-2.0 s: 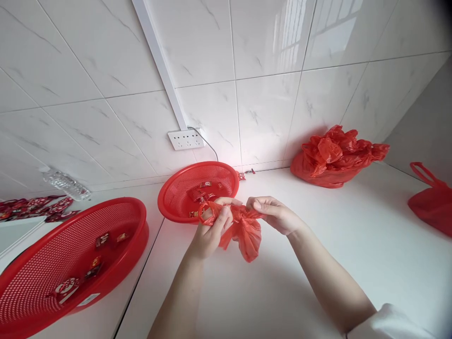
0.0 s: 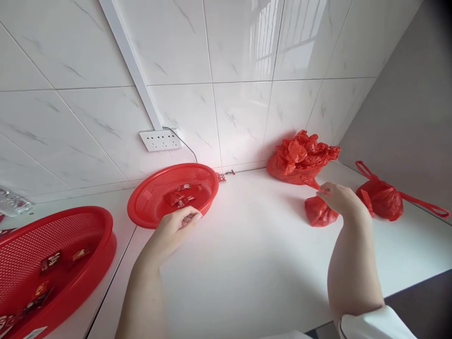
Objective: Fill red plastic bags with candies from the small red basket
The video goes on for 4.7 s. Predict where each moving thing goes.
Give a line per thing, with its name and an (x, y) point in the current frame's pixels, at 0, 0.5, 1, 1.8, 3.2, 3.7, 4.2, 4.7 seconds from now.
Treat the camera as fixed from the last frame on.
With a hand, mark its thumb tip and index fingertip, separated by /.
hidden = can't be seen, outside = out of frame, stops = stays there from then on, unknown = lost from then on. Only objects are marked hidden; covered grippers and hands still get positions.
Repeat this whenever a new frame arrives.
small knotted red plastic bag: (320, 211) (347, 204) stops
empty red plastic bag: hidden hidden hidden (218, 227) (233, 233) (227, 248) (230, 247) (233, 255)
left hand: (202, 216)/(201, 223) (204, 220)/(202, 228) (201, 219)/(200, 227) (208, 223)/(205, 233) (196, 228)/(199, 225) (208, 228)/(205, 219) (214, 229)/(216, 223) (207, 234)/(208, 223)
right hand: (319, 193)/(318, 191) (303, 157)/(314, 154) (295, 169)/(299, 163) (244, 179)/(242, 178) (266, 205)/(260, 205) (246, 226)/(248, 235) (246, 235)/(240, 216) (253, 225)/(247, 224)

